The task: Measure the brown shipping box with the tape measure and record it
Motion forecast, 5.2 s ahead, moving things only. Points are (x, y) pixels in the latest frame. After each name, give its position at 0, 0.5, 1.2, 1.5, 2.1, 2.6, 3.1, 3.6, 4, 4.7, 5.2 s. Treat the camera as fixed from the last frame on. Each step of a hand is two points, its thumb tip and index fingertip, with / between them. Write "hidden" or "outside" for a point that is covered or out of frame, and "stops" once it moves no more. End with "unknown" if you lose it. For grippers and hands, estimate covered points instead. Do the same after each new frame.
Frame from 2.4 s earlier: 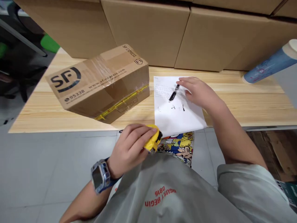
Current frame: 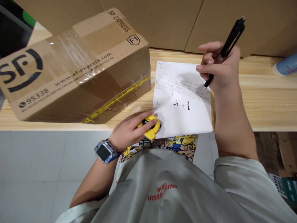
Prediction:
yellow tape measure: (150, 127) (152, 129) (151, 133) (149, 136) (154, 135) stops
black pen: (224, 53) (236, 48) (202, 92) (193, 83) (199, 74) (194, 96) (196, 96) (202, 97) (202, 100) (206, 99) (203, 101)
white sheet of paper: (182, 99) (182, 99) (183, 100) (181, 96) (181, 91) (178, 89) stops
left hand: (145, 127)/(155, 120) (146, 130)/(155, 123) (149, 135)/(154, 124) (147, 134)/(154, 128) (150, 138)/(155, 127) (150, 139)/(154, 127) (151, 141)/(154, 126) (150, 140)/(154, 126) (151, 139)/(155, 125) stops
right hand: (192, 67)/(200, 50) (208, 58)/(212, 43) (192, 87)/(185, 90) (187, 74)/(180, 82) (184, 70)/(178, 77) (182, 88)/(177, 93) (189, 89)/(181, 91) (176, 100)/(176, 100) (174, 107)/(175, 104) (178, 107)/(180, 108) (177, 109)/(180, 107)

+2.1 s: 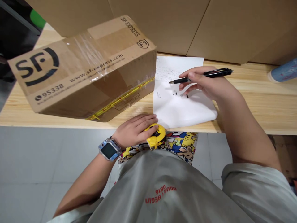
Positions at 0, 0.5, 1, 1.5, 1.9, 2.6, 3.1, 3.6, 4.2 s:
black pen: (200, 77) (196, 97) (197, 97) (203, 99) (203, 101) (207, 100) (204, 102) stops
right hand: (186, 73)/(180, 80) (185, 90)/(179, 94) (191, 90)/(183, 93) (178, 101)/(177, 101) (176, 107)/(177, 105) (180, 108)/(182, 109) (178, 110)/(181, 108) stops

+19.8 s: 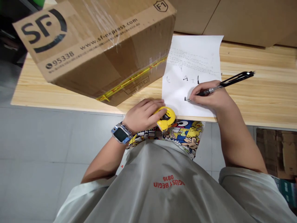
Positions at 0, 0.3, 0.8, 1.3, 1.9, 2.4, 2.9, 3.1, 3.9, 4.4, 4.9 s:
black pen: (220, 85) (220, 85) (220, 86) (219, 87) (219, 87) (219, 87) (219, 87) (220, 87) (227, 79) (231, 74) (233, 72)

